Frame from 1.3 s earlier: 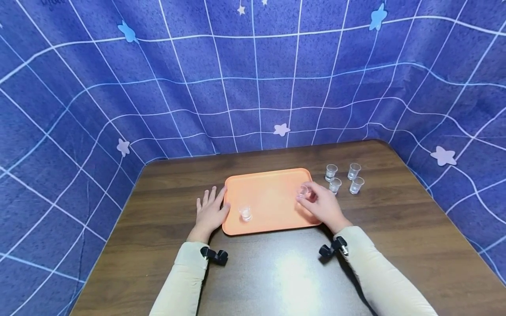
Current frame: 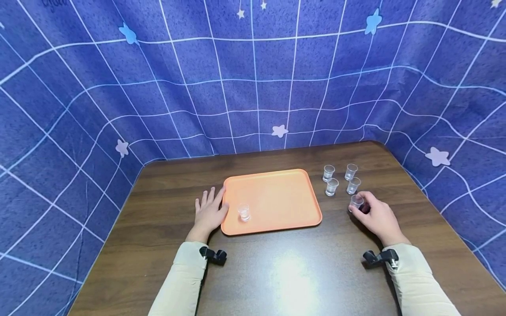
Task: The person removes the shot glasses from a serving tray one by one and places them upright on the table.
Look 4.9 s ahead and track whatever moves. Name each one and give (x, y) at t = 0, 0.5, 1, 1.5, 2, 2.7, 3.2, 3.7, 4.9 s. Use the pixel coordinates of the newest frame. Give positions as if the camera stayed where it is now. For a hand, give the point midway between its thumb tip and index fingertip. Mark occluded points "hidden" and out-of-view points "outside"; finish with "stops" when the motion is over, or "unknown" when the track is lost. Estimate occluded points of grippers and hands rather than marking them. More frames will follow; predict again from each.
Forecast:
clear shot glass: (244, 213) (244, 213) (244, 213) (244, 213) (244, 213) (244, 213) (247, 212) (260, 210) (280, 206)
right hand: (348, 203) (347, 197) (301, 199) (259, 208) (243, 214) (236, 215) (239, 216) (251, 215) (272, 210)

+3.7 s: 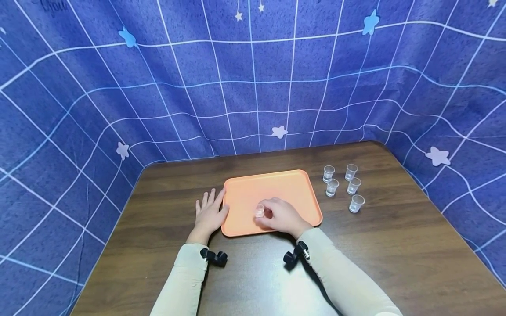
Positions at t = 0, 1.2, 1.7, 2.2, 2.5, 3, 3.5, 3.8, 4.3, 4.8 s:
clear shot glass: (260, 212) (280, 207) (285, 204) (285, 204) (287, 202) (299, 198) (314, 196) (321, 196) (331, 197) hidden
right hand: (251, 216) (272, 211) (276, 207) (276, 206) (277, 205) (290, 198) (306, 196) (313, 198) (322, 197) unknown

